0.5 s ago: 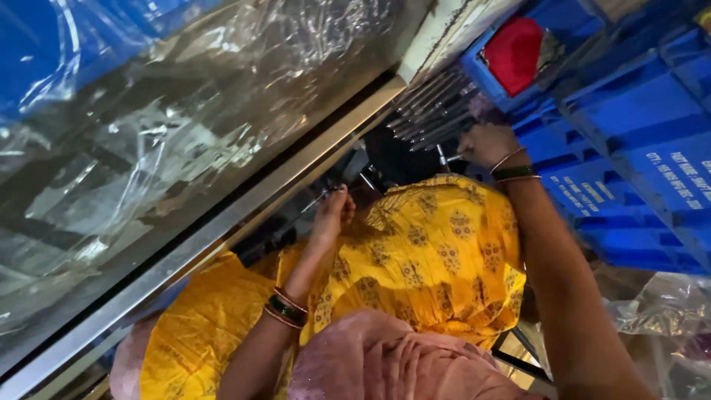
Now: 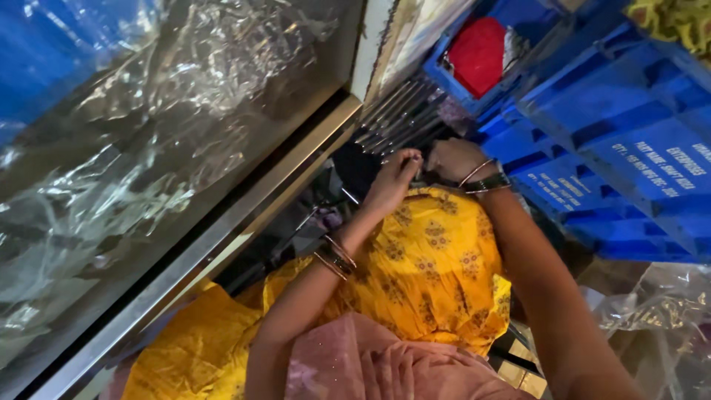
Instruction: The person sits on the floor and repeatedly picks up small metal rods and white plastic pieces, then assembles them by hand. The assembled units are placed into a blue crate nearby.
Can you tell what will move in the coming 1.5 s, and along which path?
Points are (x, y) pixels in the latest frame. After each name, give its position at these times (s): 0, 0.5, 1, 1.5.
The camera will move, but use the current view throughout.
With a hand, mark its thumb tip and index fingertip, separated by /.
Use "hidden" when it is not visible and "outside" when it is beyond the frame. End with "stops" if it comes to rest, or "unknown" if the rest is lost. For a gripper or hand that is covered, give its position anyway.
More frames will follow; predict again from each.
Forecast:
small metal rod: (400, 161) (364, 162) hidden hidden
left hand: (418, 159)/(418, 154) (380, 184)/(387, 164) (229, 248)/(196, 206) (176, 219)/(127, 182)
right hand: (433, 169)/(430, 167) (504, 96)/(509, 88) (578, 1)/outside (220, 113)/(202, 63)

